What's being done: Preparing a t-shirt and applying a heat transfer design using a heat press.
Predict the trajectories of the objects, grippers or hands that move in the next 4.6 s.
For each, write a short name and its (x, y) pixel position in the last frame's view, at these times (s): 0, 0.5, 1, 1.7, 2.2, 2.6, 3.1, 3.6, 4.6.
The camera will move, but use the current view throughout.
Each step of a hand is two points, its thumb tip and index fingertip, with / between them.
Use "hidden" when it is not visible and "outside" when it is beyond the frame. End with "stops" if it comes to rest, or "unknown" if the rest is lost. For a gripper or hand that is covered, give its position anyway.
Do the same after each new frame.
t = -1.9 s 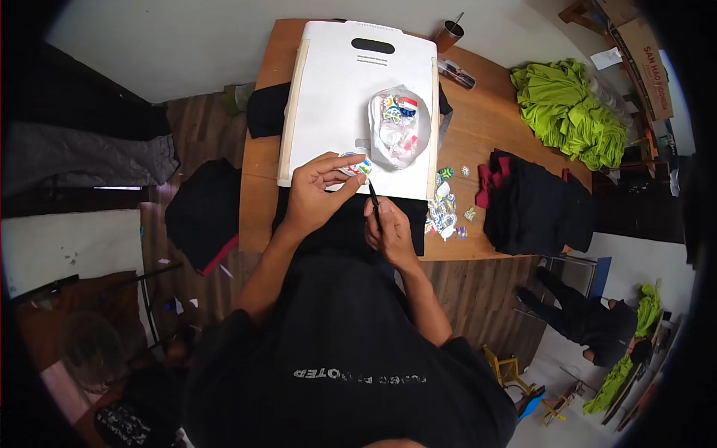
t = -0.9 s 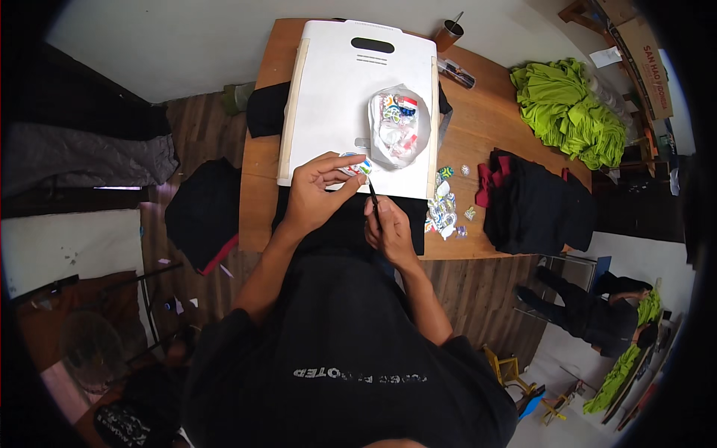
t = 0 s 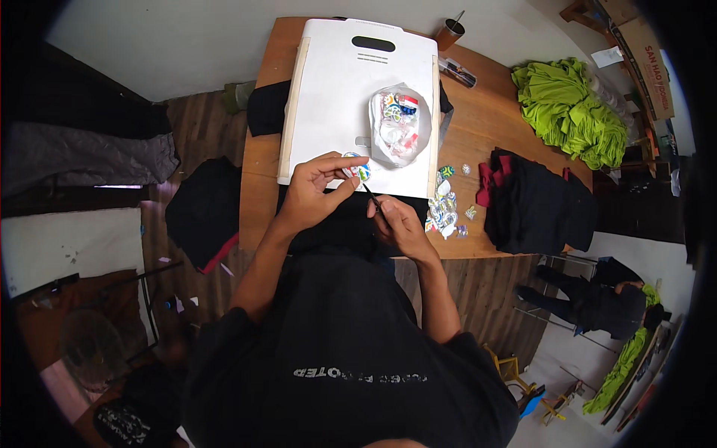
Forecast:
colorful logo patch: (358, 169) (361, 172) (360, 176) (359, 177) (350, 166) (351, 176) (355, 172) (358, 174) (345, 180)
black thread snips: (374, 200) (375, 202) (375, 203) (377, 204) (387, 194) (387, 172) (390, 174) (392, 176) (381, 188)
left hand: (353, 179)/(363, 155) (353, 180)/(367, 159) (349, 183)/(367, 167) (350, 184)/(368, 170) (349, 179)/(358, 152) (351, 191)/(359, 156) (349, 184)/(344, 139) (350, 181)/(347, 144) (345, 179)/(337, 139)
right hand: (383, 196)/(366, 211) (381, 197)/(369, 215) (382, 198)/(372, 215) (381, 200)/(374, 219) (392, 184)/(368, 193) (366, 174)/(361, 172) unknown

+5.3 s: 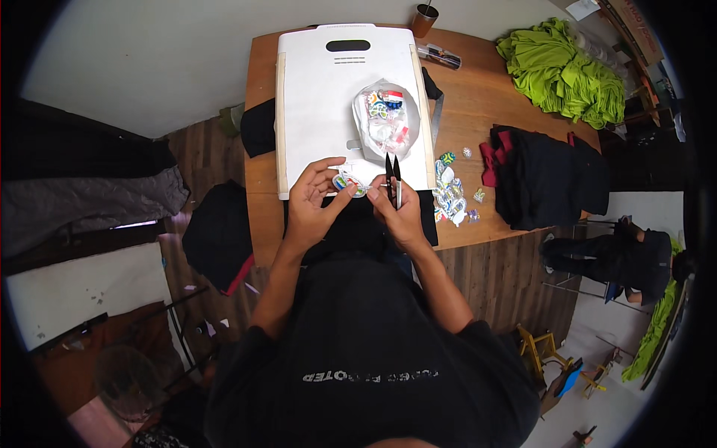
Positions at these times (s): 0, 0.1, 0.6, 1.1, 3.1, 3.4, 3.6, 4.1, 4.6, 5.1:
colorful logo patch: (351, 185) (350, 185) (349, 184) (355, 173) (358, 165) stops
black thread snips: (393, 181) (394, 180) (392, 179) (395, 177) (386, 199) stops
left hand: (350, 187)/(339, 154) (349, 187)/(339, 155) (348, 186)/(337, 153) (350, 185)/(340, 152) (360, 177)/(361, 157) stops
right hand: (366, 185)/(367, 185) (368, 184)/(367, 186) (366, 182)/(366, 187) (366, 181)/(366, 184) (391, 199)/(380, 217) unknown

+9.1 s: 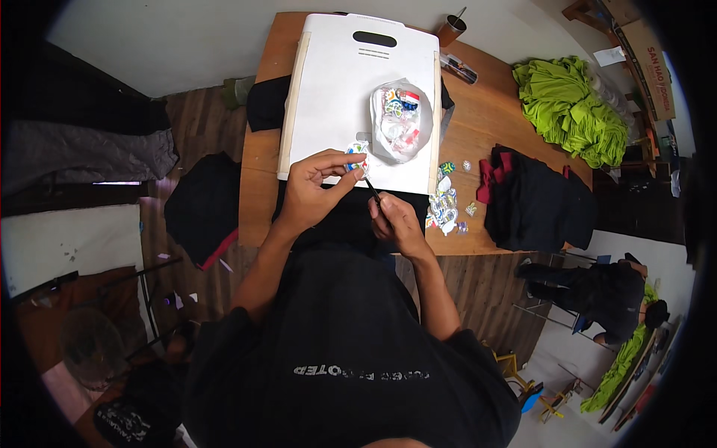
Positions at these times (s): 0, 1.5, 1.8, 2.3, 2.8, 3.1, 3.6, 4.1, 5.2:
colorful logo patch: (357, 159) (344, 165) (343, 168) (342, 168) (342, 168) (343, 168) (343, 167) (339, 162) (347, 161)
left hand: (356, 172)/(362, 153) (346, 173)/(347, 151) stops

